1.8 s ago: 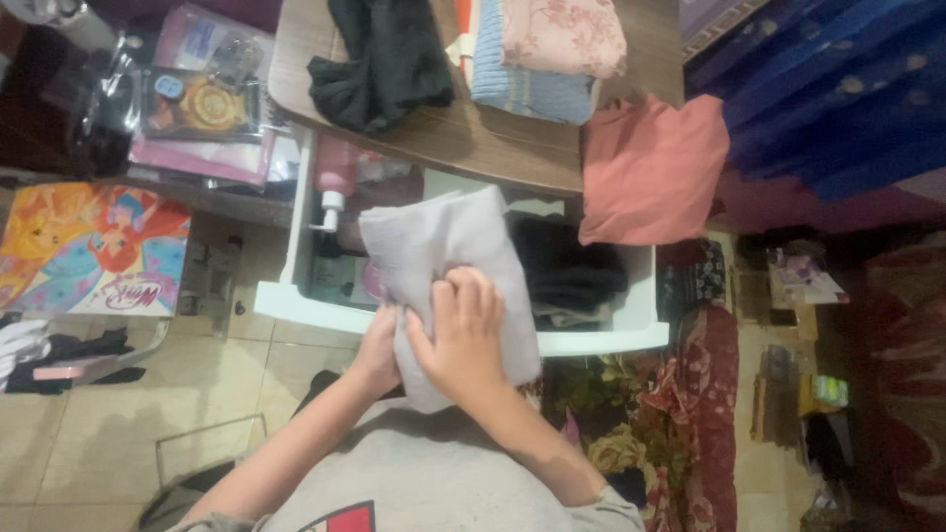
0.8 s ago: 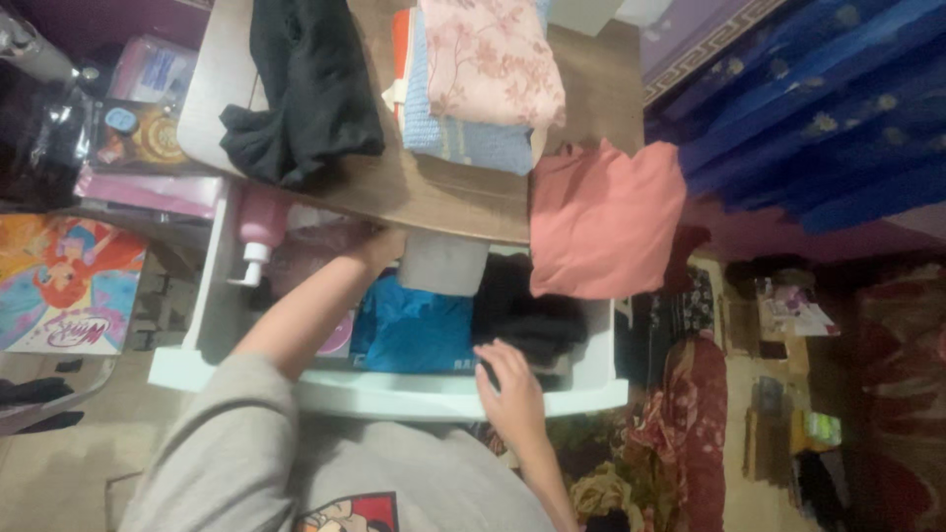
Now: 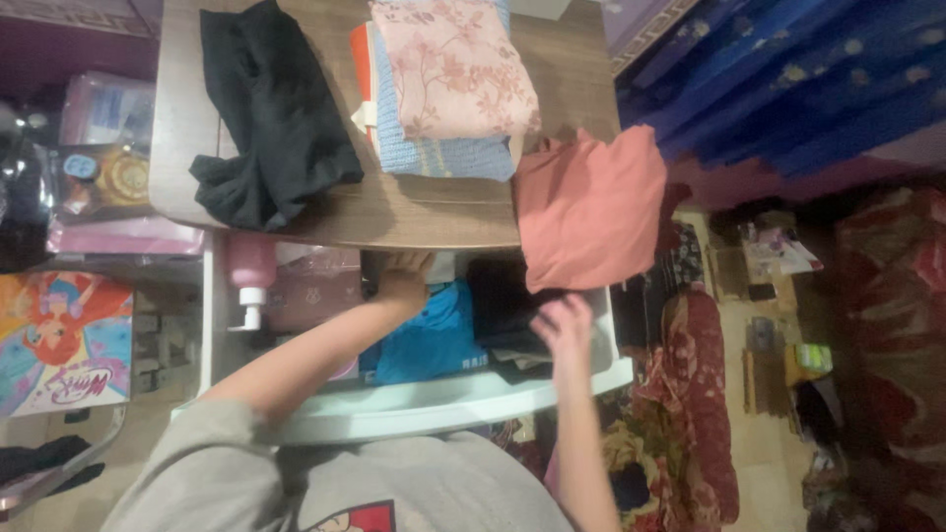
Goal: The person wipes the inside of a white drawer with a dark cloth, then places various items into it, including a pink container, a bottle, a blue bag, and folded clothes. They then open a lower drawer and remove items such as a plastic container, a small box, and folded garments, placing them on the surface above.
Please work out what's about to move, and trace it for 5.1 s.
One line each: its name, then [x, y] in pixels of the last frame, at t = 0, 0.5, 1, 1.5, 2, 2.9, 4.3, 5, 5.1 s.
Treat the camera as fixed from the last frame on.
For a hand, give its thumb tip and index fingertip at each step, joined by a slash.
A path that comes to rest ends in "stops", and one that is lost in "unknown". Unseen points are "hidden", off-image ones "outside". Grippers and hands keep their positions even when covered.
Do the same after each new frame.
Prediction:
light gray folded garment: [432, 266] [396, 260] stops
salmon pink folded shirt: [588, 208] [579, 203] [577, 271] [373, 337] [429, 325] [430, 317] [403, 355] stops
stack of floral, blue and orange cloths: [446, 86] [446, 86] [446, 86] [446, 86] [446, 86] [446, 86] [452, 81] [472, 284] [471, 321]
left hand: [428, 288]/[433, 251] [384, 387]/[384, 344] [385, 380]/[391, 351] [282, 291]/[373, 289] [331, 302]/[360, 294] [403, 390]/[418, 316] [450, 68]/[392, 56] [449, 312]/[419, 277] [457, 354]/[446, 319]
right hand: [556, 306]/[570, 293] [594, 247]/[587, 236] [592, 292]/[621, 272] [465, 385]/[454, 362] [470, 326]/[455, 299] [473, 355]/[468, 343] [500, 76]/[483, 82] [521, 294]/[495, 291] [518, 320]/[486, 320]

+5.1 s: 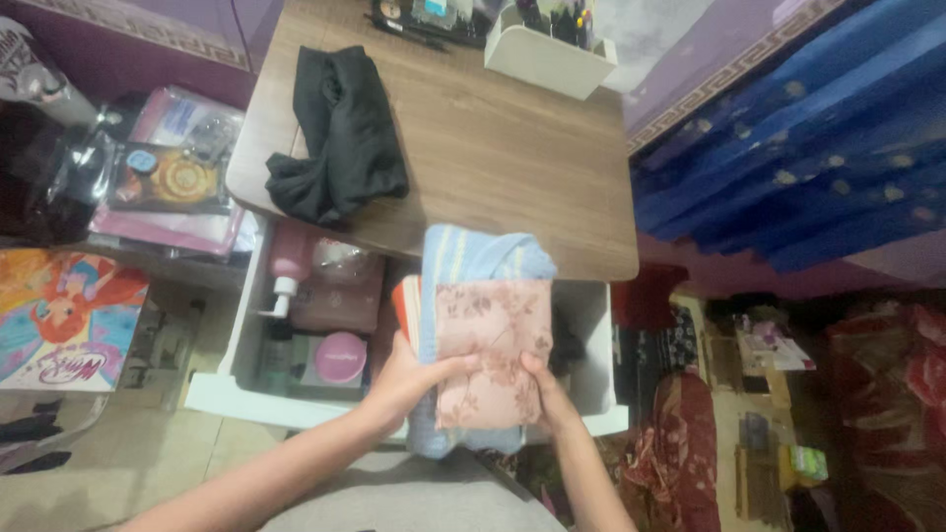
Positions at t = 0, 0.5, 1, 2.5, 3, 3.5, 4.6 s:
stack of floral, blue and orange cloths: [483, 346] [450, 373] [485, 335] [518, 309] [508, 294] hidden hidden
white drawer: [402, 432] [402, 432] [402, 432] [402, 432] [408, 425] [418, 387] [412, 288]
left hand: [473, 363]/[464, 335] [444, 396]/[429, 379] [459, 338]/[472, 340] [444, 354]/[456, 324] [308, 453]/[307, 415] [324, 402]/[311, 369] [344, 274]/[279, 229]
right hand: [526, 355]/[494, 354] [492, 359]/[467, 374] [515, 332]/[508, 320] [487, 285]/[498, 264] [505, 448]/[526, 417] [529, 409]/[537, 385] [499, 301]/[539, 267]

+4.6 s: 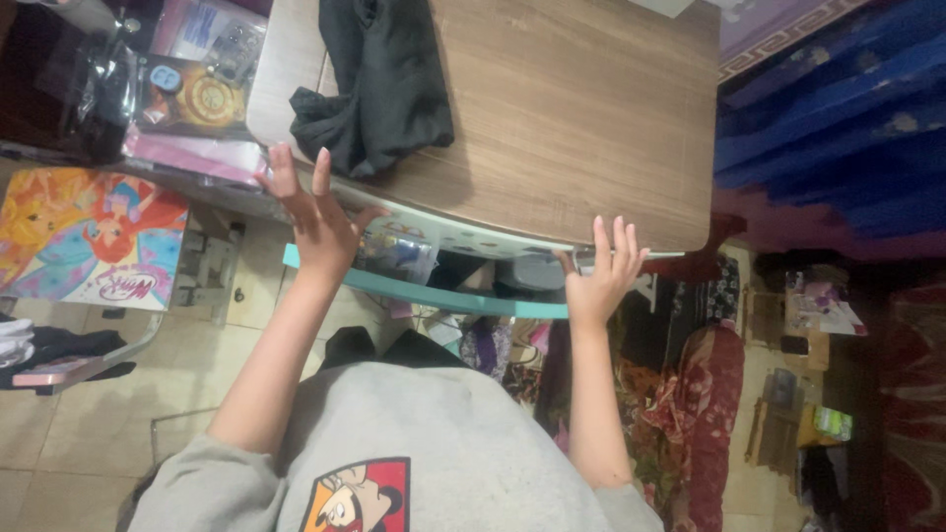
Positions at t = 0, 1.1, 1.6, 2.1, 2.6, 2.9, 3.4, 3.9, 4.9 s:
teal-fronted drawer: [432, 299] [430, 326] [426, 369] [427, 369] [423, 382] [422, 383] [427, 376] stops
gray plastic bin: [535, 273] [535, 273] [535, 273] [535, 273] [535, 273] [535, 273] [535, 273] [541, 316] [562, 327]
left hand: [387, 209]/[321, 156] [382, 312]/[382, 304] [372, 363]/[375, 354] [363, 365]/[367, 349] [366, 385]/[367, 366] [360, 382]/[367, 368] [364, 361]/[373, 357] [371, 371]/[368, 341] [460, 353]/[456, 343]
right hand: [548, 253]/[598, 221] [483, 337]/[483, 325] [475, 383]/[478, 366] [480, 382]/[482, 365] [475, 393]/[475, 379] [477, 391]/[476, 377] [478, 389]/[483, 369] [529, 334]/[492, 351] [560, 353]/[549, 344]

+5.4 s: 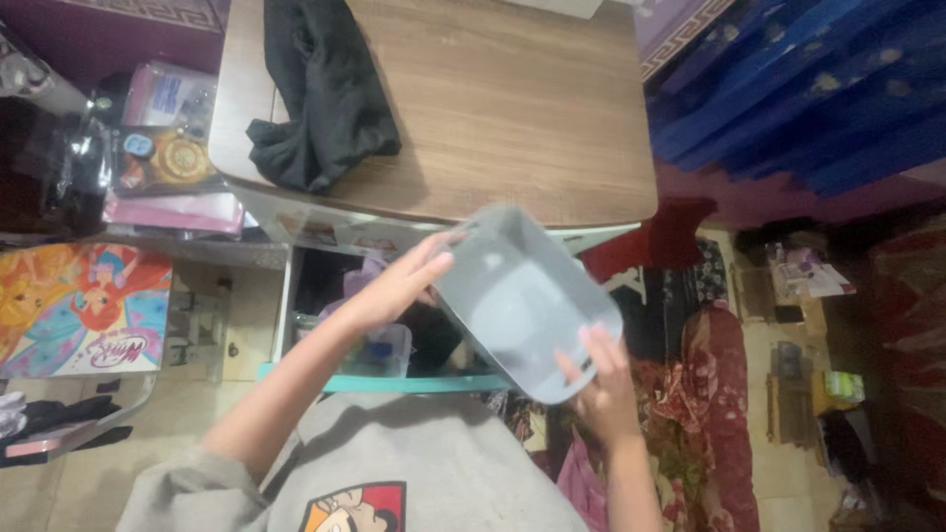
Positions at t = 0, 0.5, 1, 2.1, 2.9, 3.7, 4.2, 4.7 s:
gray plastic bin: [525, 303] [535, 149] [554, 61] [563, 76] stops
clear zip pouch of small items: [370, 350] [370, 350] [370, 350] [364, 354] [378, 346] [430, 53] [438, 36] [449, 94]
small tan box: hidden [515, 296] [515, 296] [512, 298] [542, 308] [611, 237] [617, 221] [591, 7]
left hand: [440, 257]/[457, 240] [467, 149]/[453, 151] [495, 63]/[476, 39] [366, 350]/[347, 325] [367, 352]/[368, 350] [365, 0]/[367, 22] outside [381, 136]/[341, 58]
right hand: [559, 365]/[556, 351] [622, 184]/[601, 168] [618, 85]/[615, 72] [517, 298]/[487, 313] [545, 312]/[528, 314] [615, 270]/[588, 256] [610, 253]/[599, 243] [611, 37]/[589, 59]

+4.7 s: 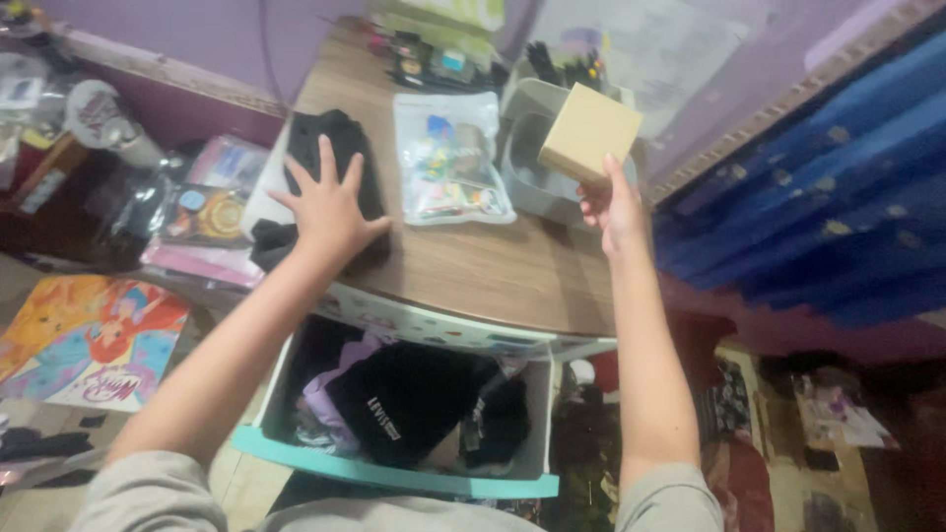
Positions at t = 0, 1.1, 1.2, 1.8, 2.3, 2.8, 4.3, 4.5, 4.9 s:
small tan box: [590, 134] [536, 180] [527, 181] stops
black Levi's shirt: [409, 399] [409, 399] [409, 399] [409, 407] [415, 410] [465, 435] [585, 279] stops
beige folded garment: [443, 451] [443, 451] [443, 451] [443, 451] [443, 451] [443, 451] [443, 451] [443, 451] [415, 436]
lilac shirt: [333, 392] [333, 392] [333, 392] [333, 392] [333, 392] [333, 392] [333, 392] [333, 392] [383, 397]
dark charcoal garment: [325, 189] [316, 244] [311, 245] [314, 237] stops
left hand: [385, 226]/[357, 156] [362, 247]/[348, 201] [364, 243]/[347, 193] [367, 404]/[346, 373] [354, 411]/[364, 401] [403, 449]/[410, 406] [496, 407]/[517, 373] [411, 442]/[415, 397] [354, 423]/[339, 395]
right hand: [609, 159]/[589, 175] [569, 173]/[574, 178] [581, 157]/[586, 158] [423, 444]/[444, 419] [441, 437]/[440, 426] [488, 485]/[504, 437] [605, 382]/[602, 373] [481, 432]/[496, 415] [422, 441]/[437, 441]

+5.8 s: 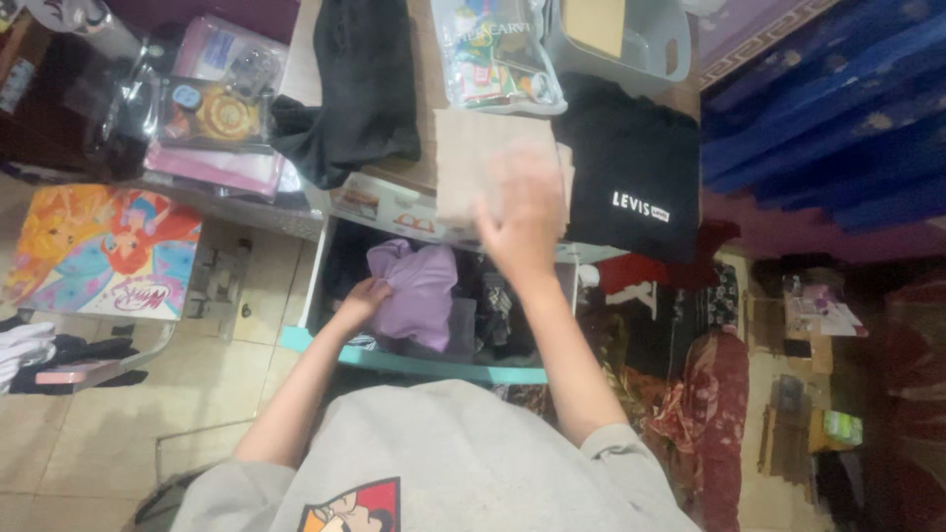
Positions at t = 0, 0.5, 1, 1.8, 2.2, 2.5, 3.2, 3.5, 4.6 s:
lilac shirt: [414, 291] [446, 306] [494, 340] [466, 342] [483, 345] [508, 365] [559, 350] [675, 171] [618, 177]
left hand: [389, 287]/[388, 289] [403, 337]/[420, 315] [444, 379]/[450, 302] [443, 324]/[463, 318] [450, 321]/[474, 319] [481, 327]/[495, 340] [507, 336]/[504, 294] [632, 101]/[604, 64] [528, 317]/[551, 291]
right hand: [479, 202]/[495, 157] [519, 284]/[524, 270] [549, 357]/[537, 337] [505, 376]/[514, 319] [545, 346]/[548, 307] [586, 348]/[583, 320] [656, 359]/[639, 334] [745, 209]/[756, 192] [602, 272]/[601, 273]

